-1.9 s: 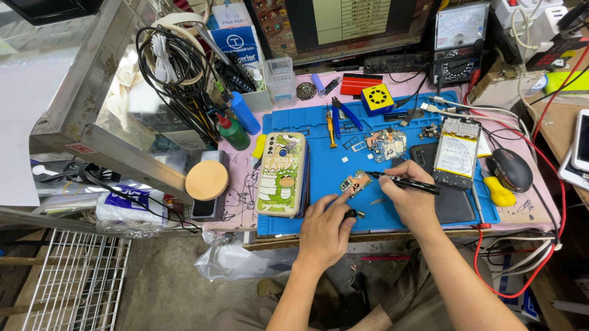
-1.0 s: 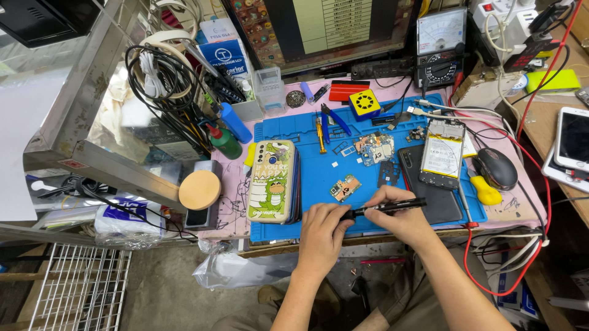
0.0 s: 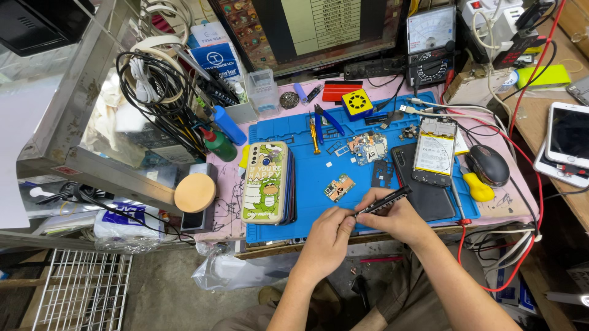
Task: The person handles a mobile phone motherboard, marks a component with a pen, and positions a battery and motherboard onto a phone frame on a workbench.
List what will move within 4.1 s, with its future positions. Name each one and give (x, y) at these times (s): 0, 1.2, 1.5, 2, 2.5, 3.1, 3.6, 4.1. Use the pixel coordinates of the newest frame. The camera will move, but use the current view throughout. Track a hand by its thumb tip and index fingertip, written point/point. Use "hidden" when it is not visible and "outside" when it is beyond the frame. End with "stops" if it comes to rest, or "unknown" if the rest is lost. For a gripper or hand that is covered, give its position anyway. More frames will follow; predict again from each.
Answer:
black marker pen: (383, 201) (386, 187) (383, 185) stops
black marker cap: (352, 217) (314, 202) (323, 200) hidden hidden hidden hidden hidden
left hand: (352, 219)/(353, 218) (331, 204)/(319, 193) (341, 200)/(320, 183) (341, 201)/(324, 189) (337, 199)/(331, 195) stops
right hand: (360, 219)/(361, 211) (370, 186)/(370, 183) (367, 186)/(366, 175) (357, 183)/(362, 179) (359, 183)/(364, 180) (358, 184)/(363, 183) stops

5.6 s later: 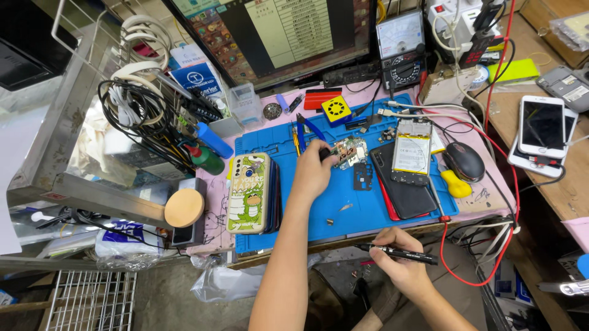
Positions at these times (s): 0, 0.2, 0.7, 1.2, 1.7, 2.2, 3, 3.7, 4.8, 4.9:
black marker pen: (400, 253) (406, 252) (411, 232) (383, 238) (368, 225) (198, 93) hidden hidden hidden hidden
black marker cap: (325, 154) (332, 152) (322, 212) (342, 240) (336, 239) (185, 72) hidden hidden hidden hidden
phone frame with battery: (411, 152) (411, 152) (411, 152) (411, 152) (411, 152) (411, 152) (411, 152) (410, 151) (336, 216) (334, 217)
left hand: (336, 158)/(328, 150) (342, 156)/(333, 148) (334, 219)/(333, 203) (345, 250)/(350, 231) (336, 255)/(337, 215) (220, 114)/(171, 66) (214, 100)/(197, 79) (317, 205)/(306, 182) (336, 224)/(335, 209) (328, 221)/(331, 208)
right hand: (374, 251)/(378, 247) (379, 250)/(383, 247) (390, 227)/(391, 222) (360, 244)/(362, 238) (342, 241)/(344, 232) (335, 207)/(336, 194) (341, 205)/(338, 196) (418, 163)/(435, 155) (375, 238)/(377, 233) (373, 243)/(373, 237)

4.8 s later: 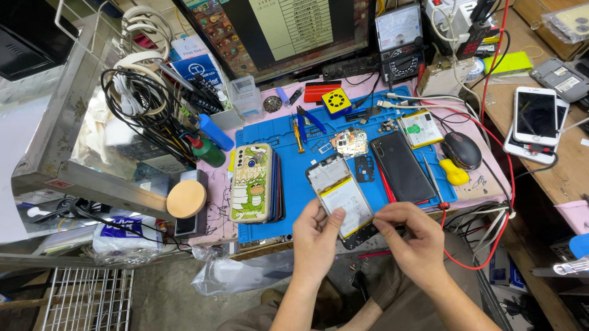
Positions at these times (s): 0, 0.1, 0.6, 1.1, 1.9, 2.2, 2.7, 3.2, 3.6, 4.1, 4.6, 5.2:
phone frame with battery: (341, 200) (339, 202) (339, 203) (310, 191) (309, 178) (308, 178) (309, 179) (296, 179) (298, 184) (310, 179) (315, 178) (315, 177)
yellow-handled pry tool: (454, 172) (454, 172) (454, 172) (450, 173) (361, 204) (341, 205) (335, 211) (329, 224) (340, 224) (373, 203) (363, 204) (364, 207)
left hand: (342, 208)/(340, 194) (334, 206)/(335, 193) (334, 217)/(332, 195) (314, 199)/(299, 177) (282, 181)/(305, 161) (287, 182)/(308, 164) (289, 184)/(304, 164) (288, 193)/(283, 168) (292, 201)/(290, 170) (287, 182)/(310, 165) (308, 179)/(313, 167) (304, 179)/(310, 167)
right hand: (380, 222)/(382, 216) (378, 227)/(378, 221) (377, 223)/(371, 210) (447, 190)/(442, 168) (376, 200)/(364, 192) (341, 213)/(338, 195) (332, 220)/(334, 199) (327, 230)/(330, 212) (338, 228)/(343, 212) (367, 209)/(372, 195) (355, 206)/(357, 194) (352, 205)/(357, 195)

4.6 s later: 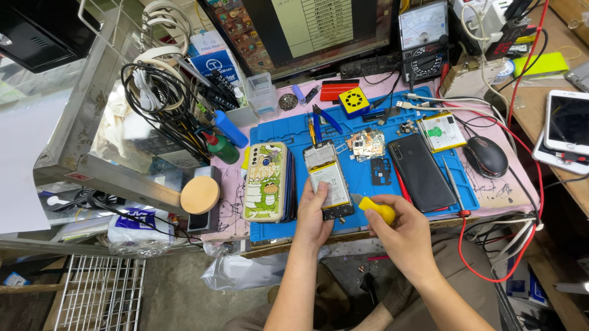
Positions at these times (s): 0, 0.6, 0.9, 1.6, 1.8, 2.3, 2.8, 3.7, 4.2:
phone frame with battery: (329, 181) (329, 180) (322, 181) (316, 185) (313, 184) (316, 184) stops
yellow-handled pry tool: (377, 210) (376, 212) (458, 187) (469, 175) (476, 172) (460, 181) hidden hidden hidden
left hand: (322, 181)/(327, 169) (317, 181)/(324, 169) (309, 181)/(318, 166) (292, 185)/(320, 168) (288, 187)/(316, 168) (292, 186)/(319, 167) stops
right hand: (370, 212)/(372, 200) (366, 210)/(372, 201) (448, 186)/(457, 176) (461, 172)/(466, 164) (468, 167)/(476, 156) (450, 173)/(451, 166) (382, 157)/(387, 139) (375, 159)/(367, 139) (379, 158)/(377, 150)

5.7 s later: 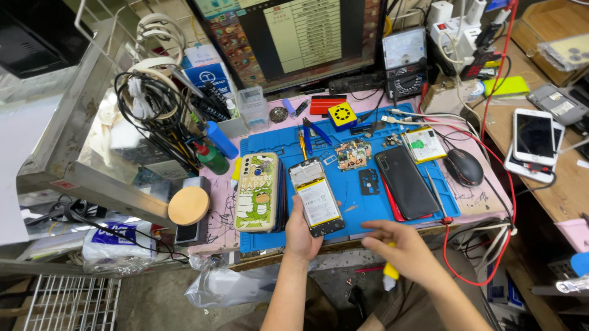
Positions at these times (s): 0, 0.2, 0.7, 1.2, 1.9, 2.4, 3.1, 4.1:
small copper-patched motherboard: (352, 155) (352, 155) (352, 155) (355, 154) (383, 153) (364, 147) (401, 170) (401, 170)
phone frame with battery: (316, 198) (316, 199) (315, 203) (314, 207) (323, 216) (323, 215) stops
yellow-handled pry tool: (391, 268) (369, 257) (357, 246) (357, 241) stops
blue motherboard with silver shields: hidden hidden hidden hidden hidden hidden (358, 153) (406, 176)
left hand: (294, 196)/(319, 186) (301, 199)/(303, 184) (338, 184)/(319, 157) (347, 170)/(342, 152) (366, 145)/(373, 128) (350, 148)/(350, 140) (350, 163)/(339, 148) (348, 138)/(347, 132)
right hand: (365, 242)/(361, 226) (349, 230)/(352, 212) (337, 224)/(336, 218) stops

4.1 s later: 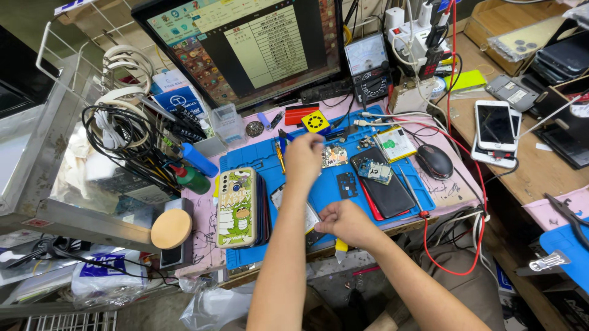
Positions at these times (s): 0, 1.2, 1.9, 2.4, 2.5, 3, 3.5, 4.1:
phone frame with battery: (306, 218) (297, 211) (303, 216) (304, 221) (305, 219) (305, 219) (295, 206) (293, 206)
motherboard with shiny metal shields: hidden (336, 153) (321, 141) (330, 155) (333, 154) (333, 155) (370, 169) (368, 171)
left hand: (321, 144)/(321, 139) (336, 145)/(336, 138) (319, 155)/(309, 137) (323, 169)/(321, 149) (325, 166)/(319, 150) (326, 166)/(321, 146) (362, 188)/(369, 155) (363, 190)/(366, 160)

